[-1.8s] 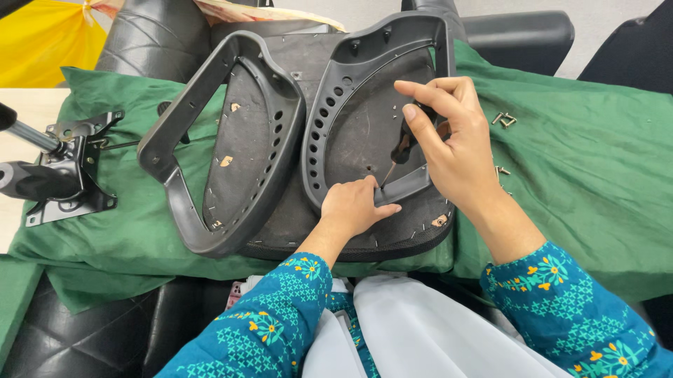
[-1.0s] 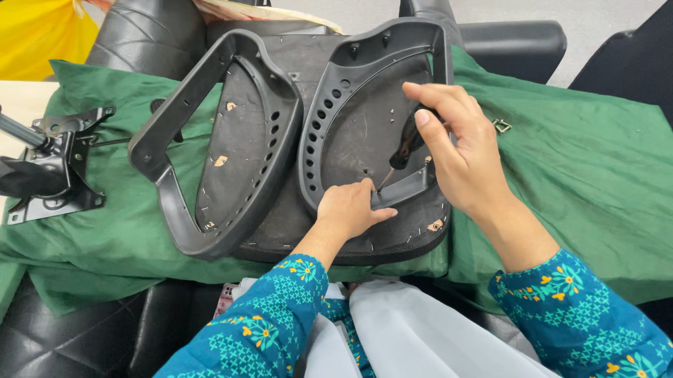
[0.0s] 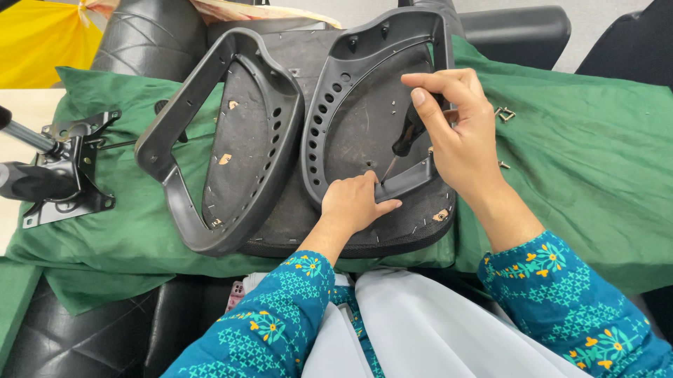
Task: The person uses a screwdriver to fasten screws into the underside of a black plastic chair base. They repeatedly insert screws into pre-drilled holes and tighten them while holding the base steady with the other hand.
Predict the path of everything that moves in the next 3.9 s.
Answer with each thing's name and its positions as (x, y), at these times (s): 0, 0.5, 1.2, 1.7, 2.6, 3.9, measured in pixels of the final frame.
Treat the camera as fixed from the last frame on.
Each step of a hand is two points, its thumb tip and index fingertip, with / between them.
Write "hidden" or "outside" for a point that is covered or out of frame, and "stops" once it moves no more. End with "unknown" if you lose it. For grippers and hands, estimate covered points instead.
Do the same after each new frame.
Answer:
black-handled screwdriver: (404, 143) (406, 145) (414, 145) (418, 147) (399, 154) (414, 149)
right hand: (416, 92)/(407, 80) (413, 101)/(420, 91) (428, 93)/(419, 84) (437, 96)/(427, 87) (416, 118)/(391, 86) (410, 113)/(424, 106)

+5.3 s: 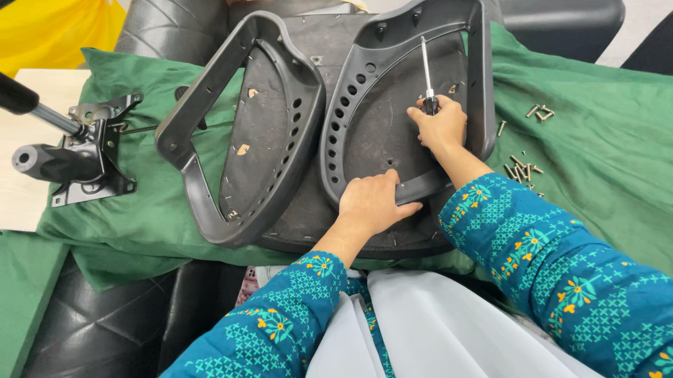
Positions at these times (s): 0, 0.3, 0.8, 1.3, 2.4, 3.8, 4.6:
black-handled screwdriver: (430, 99) (427, 95) (432, 95) (429, 97) (399, 121) (436, 165) (438, 171)
left hand: (418, 208)/(391, 185) (418, 207)/(390, 187) (418, 206)/(388, 189) (418, 205)/(389, 186) (417, 205)/(387, 185) (407, 182)/(407, 176) (408, 182)/(408, 175)
right hand: (411, 111)/(420, 109) (409, 111)/(418, 107) (419, 110)/(422, 109) (422, 109)/(421, 109) (383, 139)/(382, 140) (411, 177)/(414, 176) (413, 178)/(416, 182)

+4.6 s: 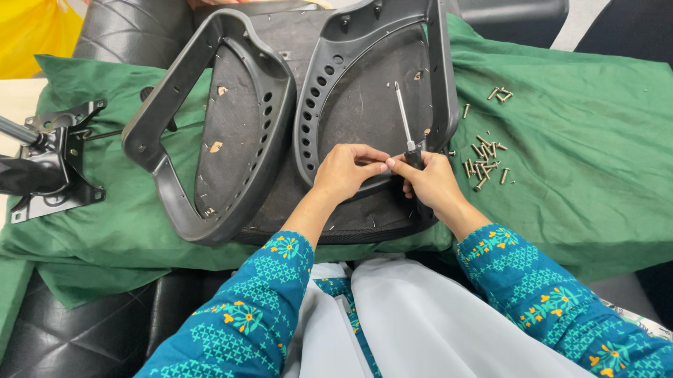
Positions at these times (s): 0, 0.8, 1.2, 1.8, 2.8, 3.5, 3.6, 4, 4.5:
black-handled screwdriver: (412, 153) (435, 144) (471, 144) (457, 157) (397, 163) (389, 138) (382, 139) (376, 137) (369, 141)
black plastic perforated armrest frame: (310, 104) (310, 104) (310, 104) (310, 104) (313, 101) (324, 100) stops
small metal screw: (387, 163) (389, 158) (393, 155) (417, 139) (336, 129) (358, 149) stops
left hand: (385, 166)/(384, 159) (386, 161)/(385, 158) (391, 158)/(390, 154) (412, 140)/(412, 136) (334, 133)/(333, 131) (354, 154)/(351, 150) (353, 152)/(349, 149) (347, 152)/(344, 146) (350, 154)/(339, 148)
right hand: (389, 162)/(392, 166) (417, 145)/(420, 147) (448, 140)/(448, 142) (436, 155)/(435, 157) (382, 168)/(384, 164) (369, 144)/(372, 156) (360, 146)/(368, 160) (354, 144)/(354, 153) (357, 147)/(352, 158)

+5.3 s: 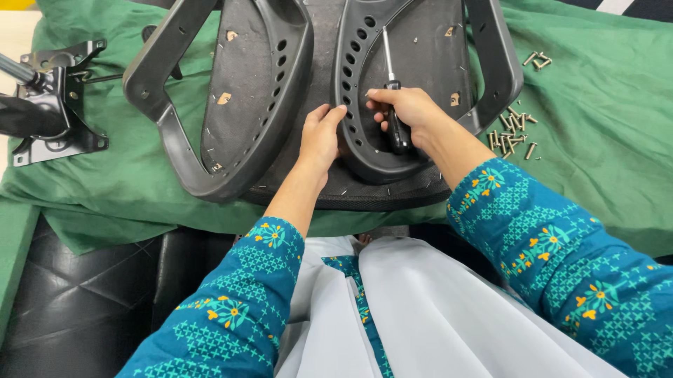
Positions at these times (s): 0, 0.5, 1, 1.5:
black-handled screwdriver: (392, 87) (380, 76) (384, 81) (383, 84)
right hand: (373, 93)/(372, 102) (362, 81)/(361, 90) stops

